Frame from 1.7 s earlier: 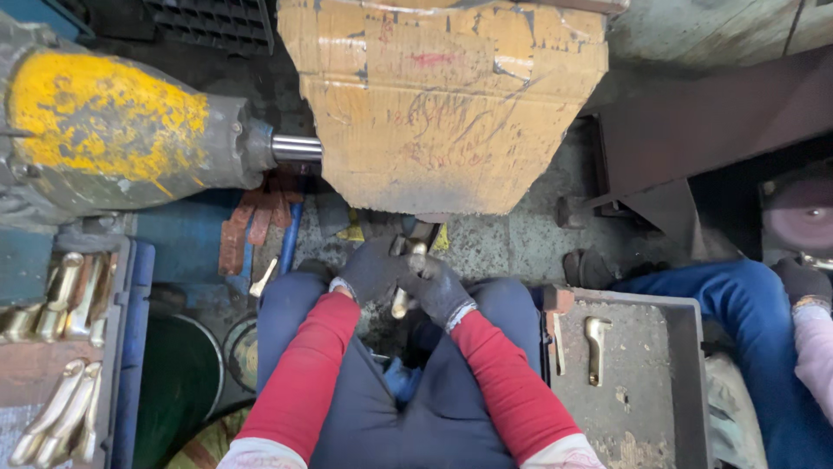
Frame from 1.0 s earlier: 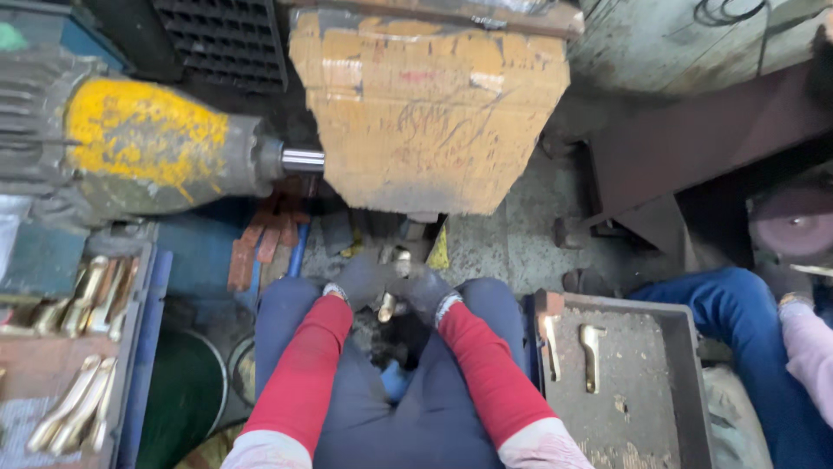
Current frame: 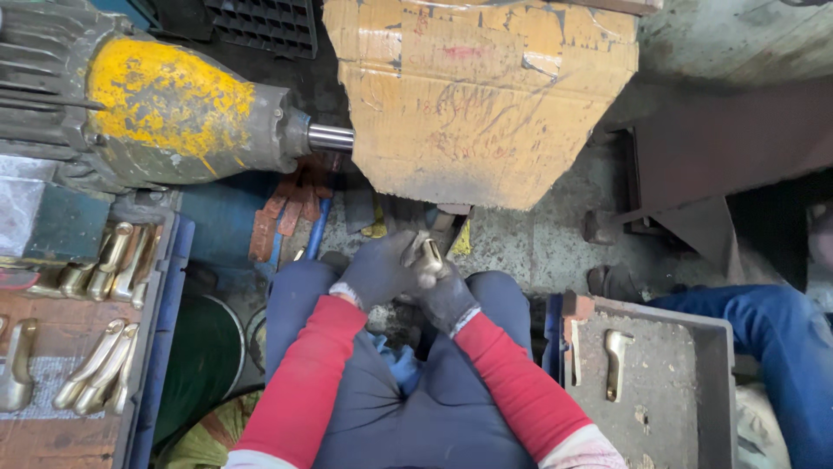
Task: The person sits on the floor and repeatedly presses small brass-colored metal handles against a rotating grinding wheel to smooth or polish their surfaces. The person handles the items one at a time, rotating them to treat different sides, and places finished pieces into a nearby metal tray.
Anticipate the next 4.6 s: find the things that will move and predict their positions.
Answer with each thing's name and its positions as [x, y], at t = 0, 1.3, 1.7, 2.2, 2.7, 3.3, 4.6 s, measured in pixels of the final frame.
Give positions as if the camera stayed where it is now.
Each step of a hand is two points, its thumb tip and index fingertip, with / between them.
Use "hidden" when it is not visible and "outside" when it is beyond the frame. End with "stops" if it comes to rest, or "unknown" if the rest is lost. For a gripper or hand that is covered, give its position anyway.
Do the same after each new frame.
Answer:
brass lever handle: [429, 257] [412, 252] [429, 319] [433, 340] [400, 313] [572, 299] [661, 361]
left hand: [432, 278]/[415, 250] [420, 273]/[392, 251] [439, 356]/[405, 306] [442, 377]/[410, 317] [412, 362]/[412, 283] [405, 289]/[413, 265] [431, 273]/[413, 239]
right hand: [408, 285]/[402, 281] [397, 279]/[394, 268] [405, 336]/[400, 324] [426, 339]/[405, 313] [415, 337]/[413, 304] [571, 325]/[575, 319] [505, 265]/[513, 245]

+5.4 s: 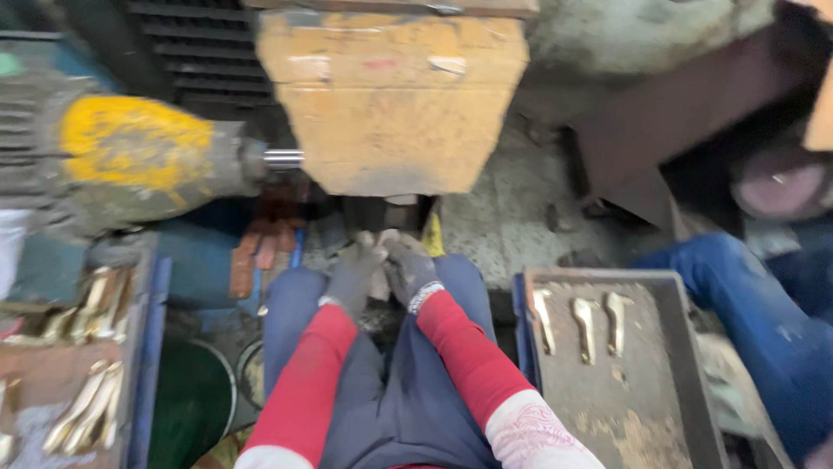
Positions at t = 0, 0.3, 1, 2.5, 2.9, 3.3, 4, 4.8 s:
brass lever handle: [8, 417] [8, 417] [8, 417] hidden [377, 323] [443, 349] [392, 273] [395, 263]
left hand: [380, 254]/[376, 241] [371, 270]/[380, 256] [374, 261]/[364, 238] unknown
right hand: [392, 267]/[388, 254] [491, 241]/[513, 220] [536, 255]/[557, 246] [431, 329]/[427, 303] [387, 347]/[366, 313] [437, 347]/[425, 337] [393, 296]/[387, 285] [397, 296]/[390, 283]

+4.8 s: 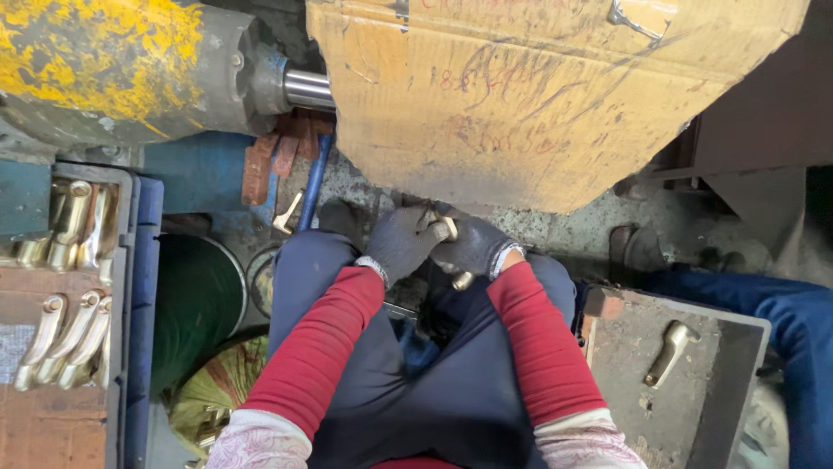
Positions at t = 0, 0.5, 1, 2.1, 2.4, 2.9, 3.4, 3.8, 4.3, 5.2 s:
brass lever handle: [452, 248] [456, 244] [437, 255] [425, 254] [427, 258] [423, 307] [456, 274] [474, 250] [465, 238] [409, 251]
left hand: [451, 230]/[441, 228] [441, 223]/[438, 229] [429, 261]/[431, 239] [436, 242]/[420, 229] [422, 226]/[418, 224] [404, 255]/[416, 240] [432, 241]/[435, 237] [447, 231]/[450, 233] [439, 228]/[444, 227] [381, 269]/[385, 250]
right hand: [434, 253]/[427, 230] [441, 254]/[445, 249] [427, 271]/[438, 248] [410, 259]/[408, 250] [437, 244]/[414, 242] [435, 312]/[405, 295] [461, 317]/[471, 261] [469, 287]/[478, 241] [455, 265]/[466, 221] [452, 277]/[448, 248]

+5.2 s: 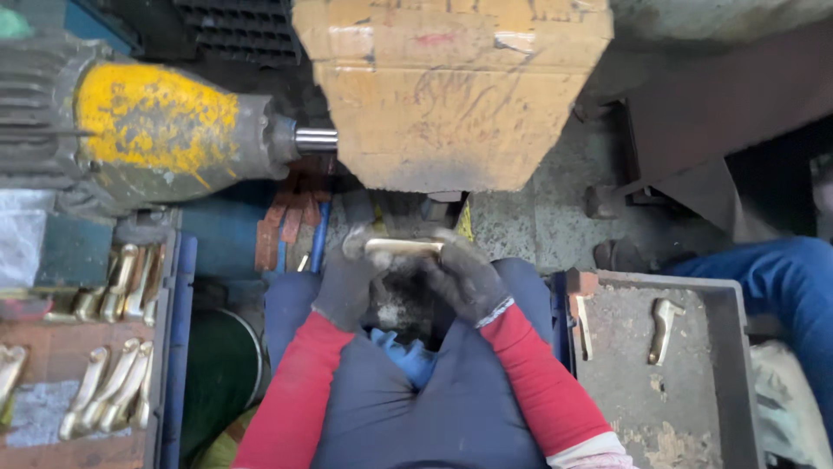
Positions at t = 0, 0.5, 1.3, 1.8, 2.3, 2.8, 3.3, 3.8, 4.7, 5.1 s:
brass lever handle: [404, 246] [406, 248] [405, 250] [416, 237] [428, 298] [408, 261] [391, 247] [397, 249] [419, 237] [424, 263]
left hand: [383, 261]/[385, 248] [408, 258]/[391, 251] [414, 245]/[401, 239] [407, 250]/[398, 239] [397, 266]/[400, 247] [405, 287]/[381, 249] [403, 262]/[370, 239] [415, 251]/[385, 227] [433, 242]/[405, 224] [422, 288]/[415, 257]
right hand: [439, 261]/[433, 240] [422, 241]/[436, 220] [419, 264]/[420, 254] [436, 236]/[445, 231] [438, 306]/[416, 282] [426, 265]/[418, 254] [411, 252]/[408, 244] [414, 257]/[415, 252] [426, 255]/[433, 241] [423, 243]/[415, 241]

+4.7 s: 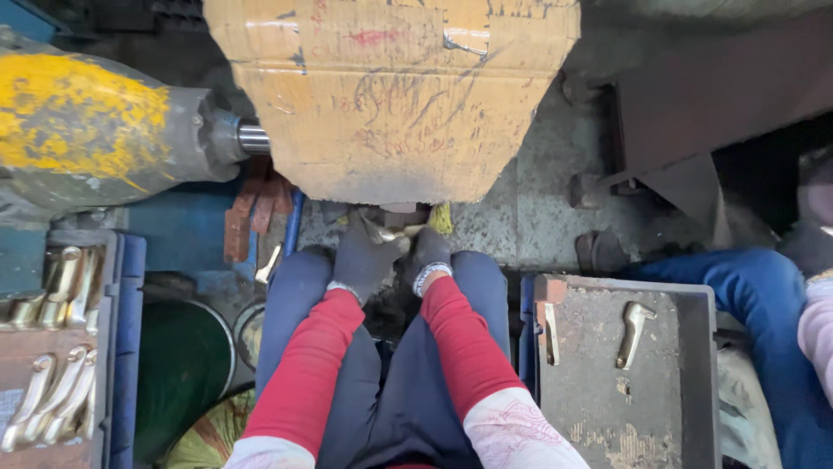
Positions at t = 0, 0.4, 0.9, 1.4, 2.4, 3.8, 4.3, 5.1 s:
brass lever handle: [393, 232] [396, 262] [403, 256] [403, 252] [398, 255] [415, 342] [410, 346] [396, 249]
reddish-brown polishing compound block: [551, 289] [551, 289] [551, 289] [551, 289] [551, 289] [551, 289] [551, 289] [577, 265]
left hand: [405, 241]/[376, 219] [388, 296]/[383, 261] [392, 288]/[394, 254] [392, 268]/[391, 248] [394, 253]/[394, 236] [379, 398]/[388, 339] [368, 387]/[372, 325] [408, 273]/[393, 258]
right hand: [403, 249]/[411, 233] [399, 236]/[391, 234] [383, 262]/[389, 221] [395, 249]/[392, 240] [384, 264]/[388, 246] [460, 299]/[445, 274] [458, 310]/[453, 290] [560, 259]/[594, 242]

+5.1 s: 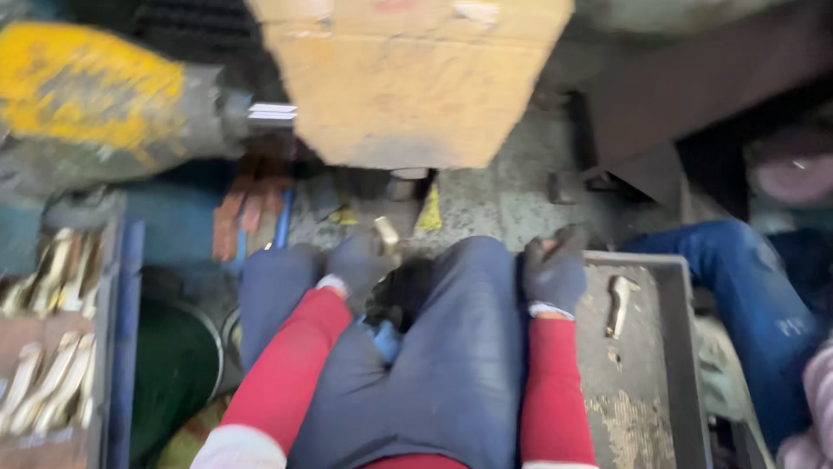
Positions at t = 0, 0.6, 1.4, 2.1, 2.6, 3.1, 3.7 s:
brass lever handle: [387, 236] [383, 238] [377, 242] [373, 257] [377, 246] [380, 218] [376, 245]
reddish-brown polishing compound block: [551, 245] [407, 215] [542, 251] [536, 267] stops
left hand: [399, 257]/[383, 246] [398, 240]/[386, 233] [396, 269]/[386, 251] [385, 293]/[385, 242] [359, 256]/[365, 247] [373, 228]/[370, 216] [374, 247]/[362, 216]
right hand: [535, 239]/[564, 223] [383, 217]/[399, 191] [523, 248]/[557, 241] [381, 275]/[385, 247] [384, 263]/[403, 245] [389, 229]/[412, 208] [393, 251]/[402, 223]

